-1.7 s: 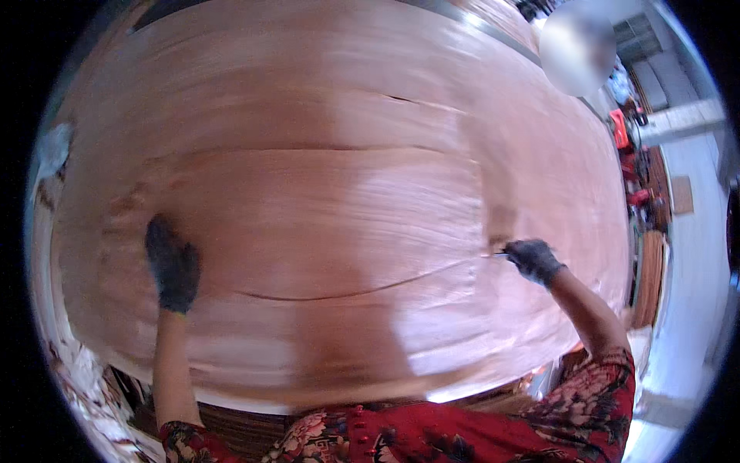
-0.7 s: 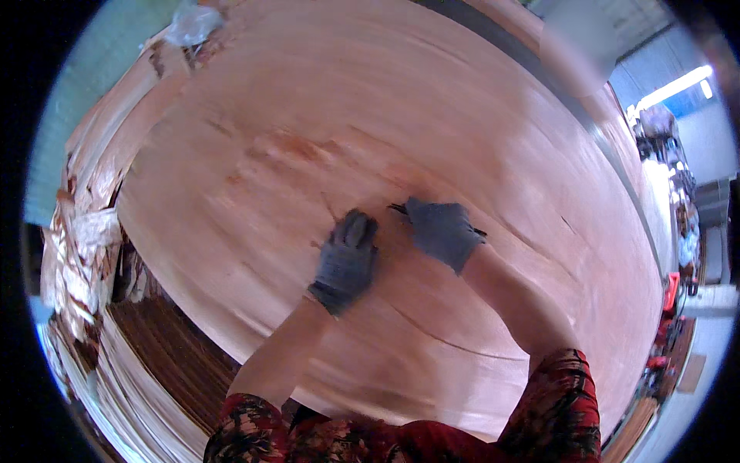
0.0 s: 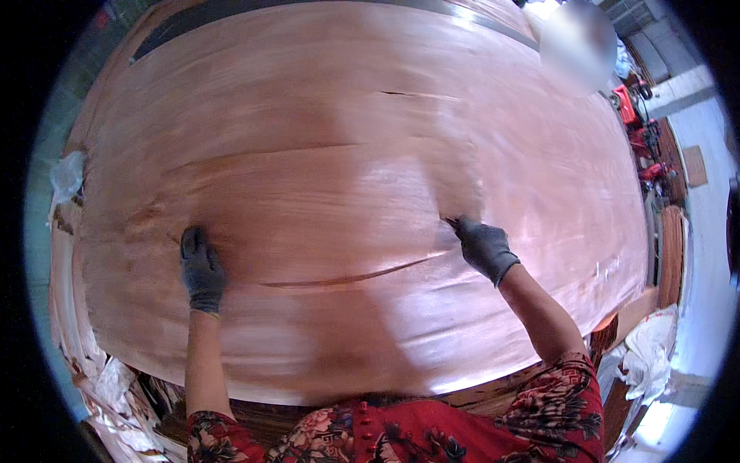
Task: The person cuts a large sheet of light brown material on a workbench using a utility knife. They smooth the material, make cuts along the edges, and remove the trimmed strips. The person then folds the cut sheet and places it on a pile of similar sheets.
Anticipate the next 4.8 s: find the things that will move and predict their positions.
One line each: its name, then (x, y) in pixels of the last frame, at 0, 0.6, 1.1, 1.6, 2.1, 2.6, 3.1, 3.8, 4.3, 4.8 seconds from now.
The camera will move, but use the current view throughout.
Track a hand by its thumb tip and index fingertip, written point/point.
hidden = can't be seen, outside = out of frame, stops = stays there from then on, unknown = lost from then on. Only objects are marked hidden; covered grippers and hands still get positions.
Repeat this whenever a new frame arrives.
black utility knife: (453, 222) (431, 174) (383, 147) (405, 145) (394, 382) (355, 430) (231, 436) hidden hidden hidden
light brown veneer strip: (306, 161) (306, 161) (313, 158) (326, 155) (256, 260) (220, 353) (169, 366) (114, 380) (106, 386) (45, 311)
left hand: (208, 247)/(200, 230) (211, 246)/(201, 229) (220, 240)/(210, 224) (232, 239)/(220, 222) (216, 234)/(203, 216) (230, 413)/(199, 393) (180, 424)/(176, 408) (106, 435)/(102, 426) (84, 406)/(82, 399) unknown
right hand: (465, 233)/(458, 224) (431, 197)/(433, 170) (384, 170)/(392, 130) (398, 170)/(416, 156) (402, 378)/(427, 387) (355, 439)/(366, 430) (244, 448)/(236, 433) (151, 364)/(154, 356) (101, 273)/(101, 266) (112, 277)/(113, 271)

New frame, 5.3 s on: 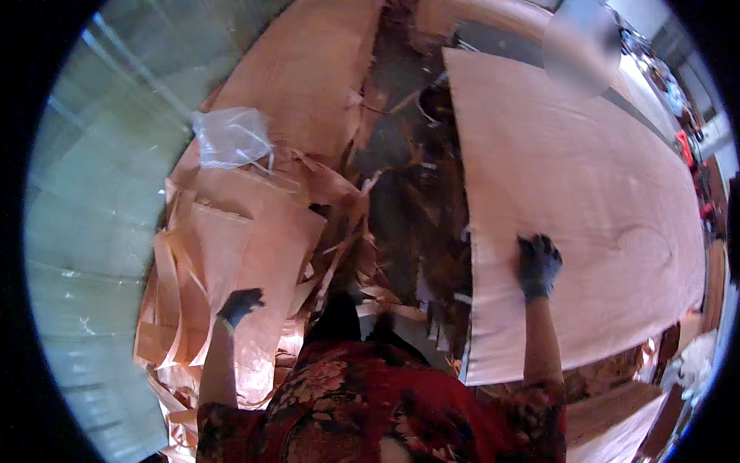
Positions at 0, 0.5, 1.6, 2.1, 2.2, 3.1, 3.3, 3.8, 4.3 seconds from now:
white tape strip: (269, 160) (267, 159) (286, 127) (306, 109) (325, 114) (333, 138) (342, 148) (336, 150) (390, 99)
left hand: (255, 294)/(260, 290) (279, 178)/(280, 183) (310, 164)/(311, 161) (305, 178)/(305, 180) (295, 160)/(299, 165) (318, 145)/(325, 145) (324, 154)/(328, 150) (301, 138)/(309, 135) (266, 205)/(267, 191)
right hand: (524, 248)/(531, 239) (540, 265)/(557, 265) (310, 143)/(305, 150) (340, 118)/(336, 122) (354, 131)/(350, 132) (354, 144)/(355, 148) (360, 153)/(359, 155) (353, 163)/(355, 163) (408, 98)/(401, 96)

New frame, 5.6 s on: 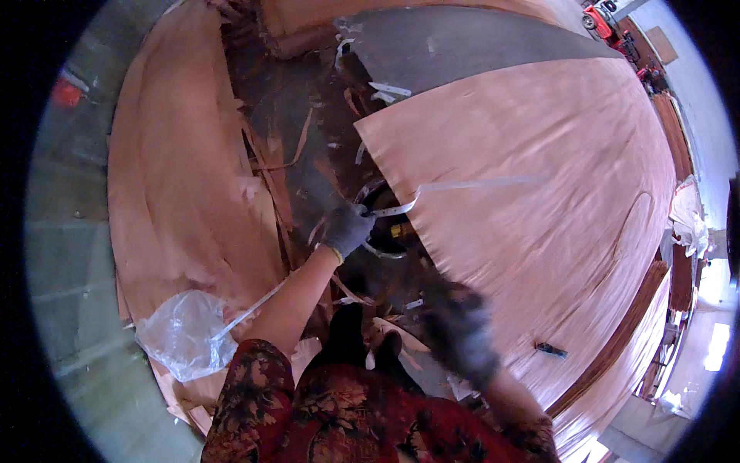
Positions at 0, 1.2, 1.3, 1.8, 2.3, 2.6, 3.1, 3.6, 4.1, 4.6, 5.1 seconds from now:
white tape strip: (395, 210) (366, 348) (390, 345) (483, 419) (539, 411) (546, 422) (553, 440) (598, 412) (637, 358) (654, 313) (673, 284)
left hand: (373, 217)/(368, 220) (357, 342)/(344, 337) (351, 325)/(336, 326) (480, 424)/(466, 418) (531, 436)/(546, 409) (527, 435)/(536, 419) (531, 434)/(531, 432) (585, 408)/(594, 391) (630, 365)/(629, 364) (648, 320)/(645, 318) (652, 253)/(659, 232)
right hand: (448, 302)/(460, 264) (382, 366)/(367, 351) (428, 372)/(415, 362) (502, 430)/(517, 407) (537, 421)/(530, 417) (548, 429)/(545, 423) (569, 445)/(571, 441) (603, 411)/(605, 408) (647, 357)/(647, 351) (662, 311)/(659, 309) (678, 274)/(678, 268)

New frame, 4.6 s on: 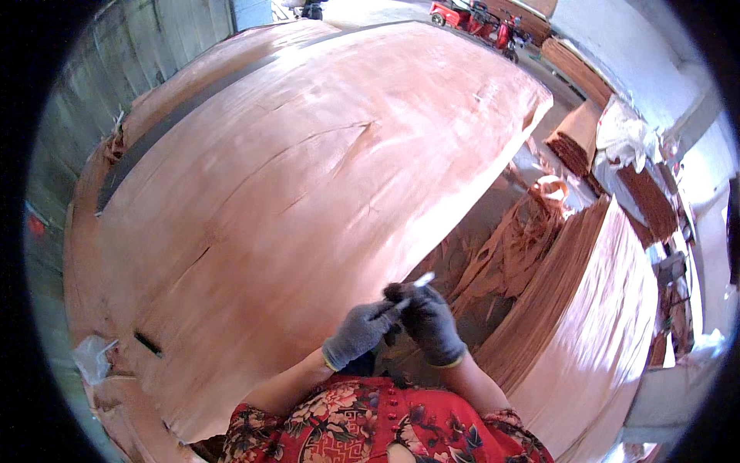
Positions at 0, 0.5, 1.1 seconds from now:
white tape strip: (407, 299) (520, 212) (418, 162)
left hand: (394, 319)/(399, 317) (342, 196)/(315, 160) (359, 160)/(341, 136)
right hand: (420, 287)/(403, 286) (524, 188)/(519, 178) (400, 137)/(396, 139)

